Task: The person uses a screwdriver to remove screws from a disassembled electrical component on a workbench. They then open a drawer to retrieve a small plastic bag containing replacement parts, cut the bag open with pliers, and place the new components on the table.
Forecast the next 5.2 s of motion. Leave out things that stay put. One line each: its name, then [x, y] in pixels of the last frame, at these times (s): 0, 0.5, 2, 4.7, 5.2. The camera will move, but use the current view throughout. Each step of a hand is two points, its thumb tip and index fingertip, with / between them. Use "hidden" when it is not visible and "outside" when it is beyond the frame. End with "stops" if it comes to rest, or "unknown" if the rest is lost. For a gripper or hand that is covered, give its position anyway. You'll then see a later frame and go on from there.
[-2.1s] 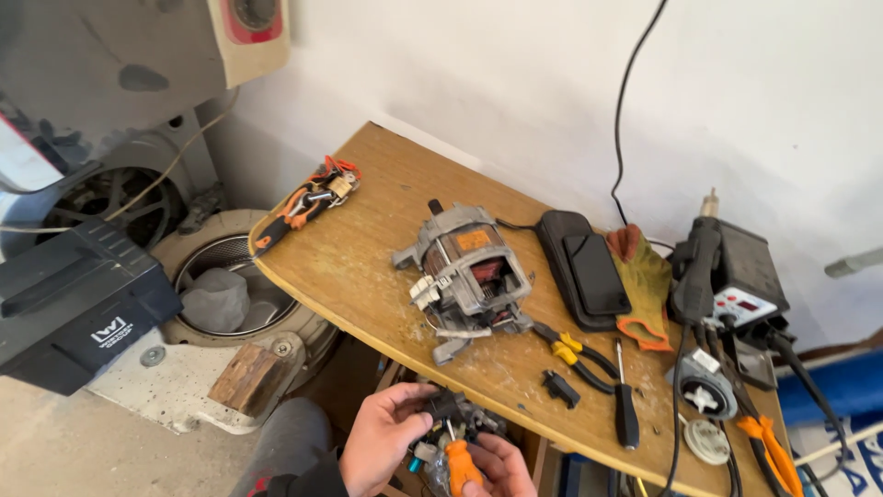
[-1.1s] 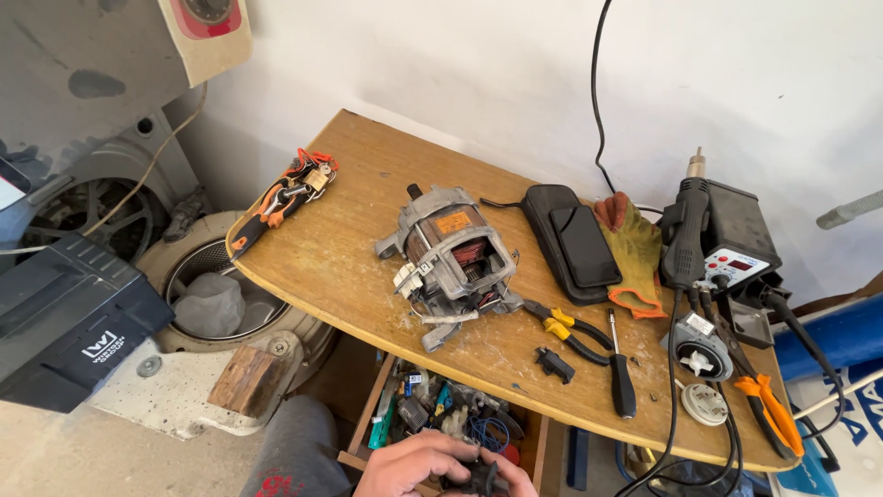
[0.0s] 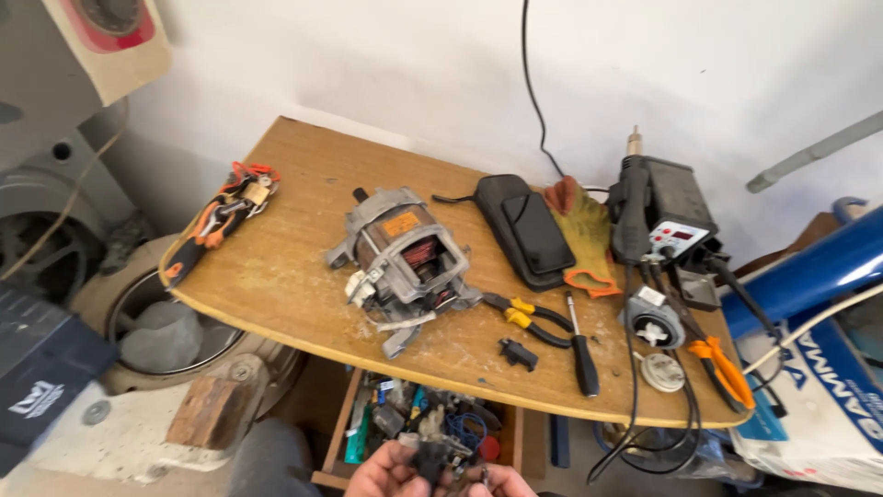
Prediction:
stubby orange screwdriver: [484, 485] [626, 377] hidden [460, 345] [495, 356]
black plastic brush holder: [429, 463] hidden hidden [435, 341] [417, 348]
left hand: [421, 481]/[422, 458] [390, 470]/[401, 447] [376, 302]/[354, 263] [385, 394]/[386, 369] [416, 367]/[418, 336]
right hand: [507, 470]/[510, 457] [614, 376]/[620, 365] unknown

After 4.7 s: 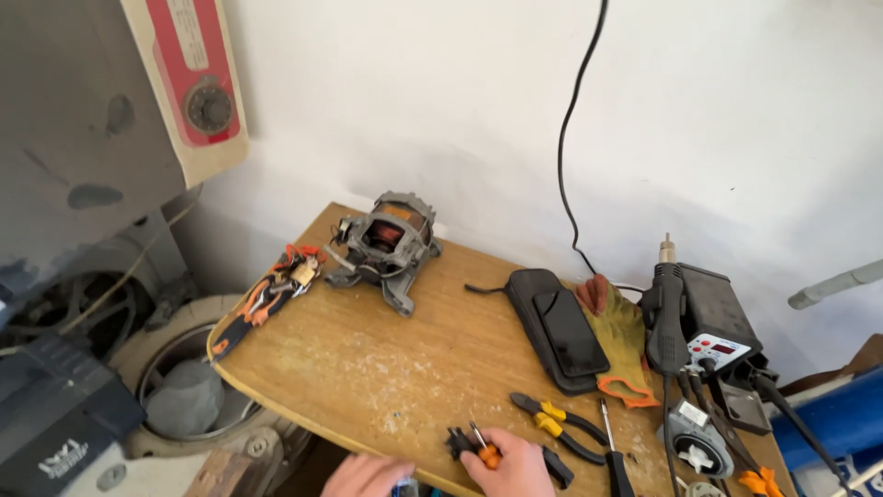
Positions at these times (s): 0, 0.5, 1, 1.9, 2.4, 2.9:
stubby orange screwdriver: [487, 451] [523, 467] [555, 481] [536, 471] stops
black plastic brush holder: [461, 443] [446, 464] [456, 477] [466, 481] stops
left hand: [402, 496]/[406, 468] [443, 478]/[447, 441] [455, 477]/[459, 441] [452, 467]/[449, 445] stops

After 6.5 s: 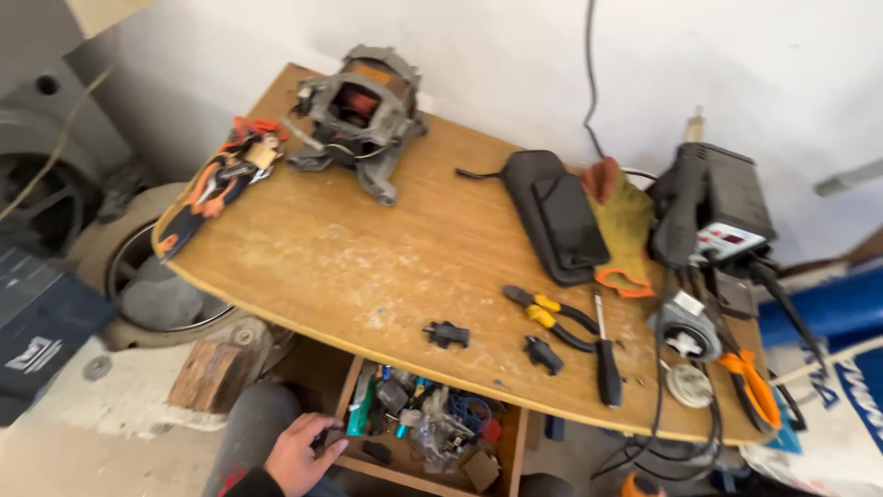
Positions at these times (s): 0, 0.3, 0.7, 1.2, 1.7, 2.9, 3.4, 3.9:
stubby orange screwdriver: hidden [715, 432] [727, 442] [697, 419] stops
small plastic bag of parts: hidden hidden hidden hidden hidden hidden [480, 430] [471, 476]
left hand: [341, 443]/[337, 422] [351, 443]/[345, 425] [340, 446]/[350, 434] [355, 477]/[350, 449] [361, 470]/[348, 447] stops

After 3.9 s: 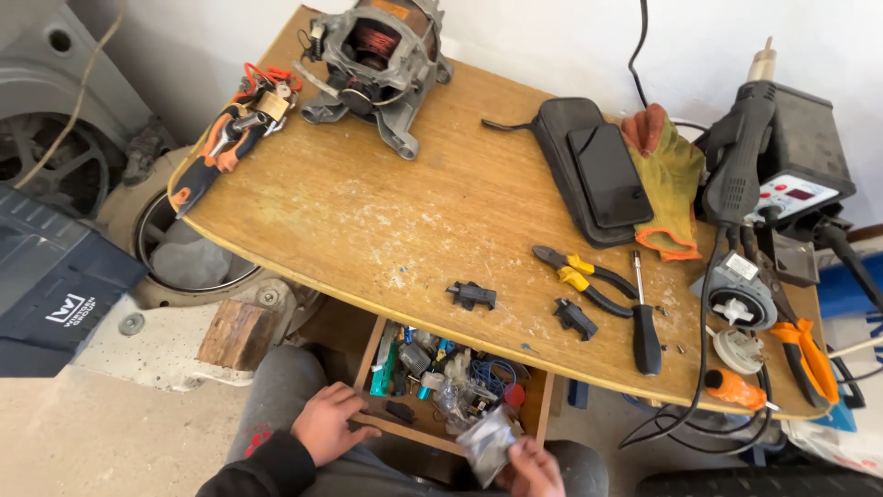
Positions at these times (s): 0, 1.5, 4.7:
wooden drawer: [450, 391] [466, 373] [464, 365]
small plastic bag of parts: [488, 443] [497, 414] hidden
left hand: [376, 434]/[362, 410] [374, 380]/[359, 357] [446, 496]/[454, 488]
right hand: [518, 445]/[508, 441] [515, 428]/[505, 420] [499, 466]/[505, 467]

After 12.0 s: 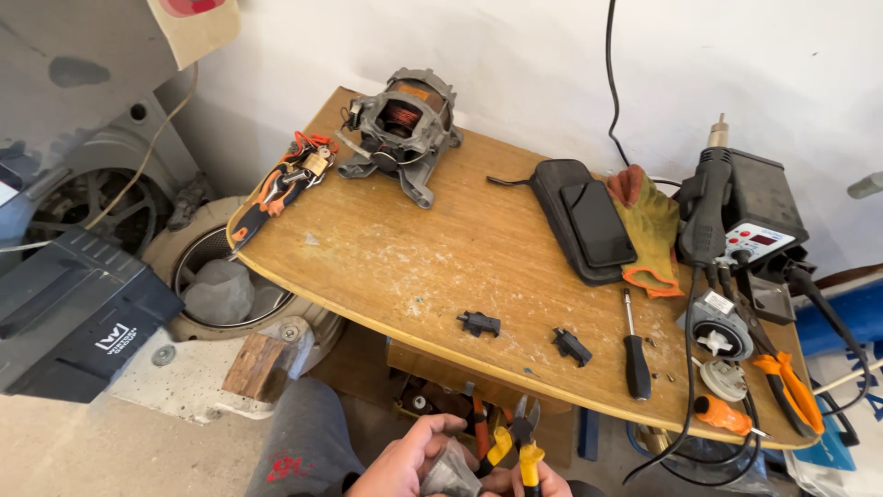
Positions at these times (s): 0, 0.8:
small plastic bag of parts: [450, 474] [469, 459]
left hand: [459, 490]/[461, 422] [462, 489]/[471, 472]

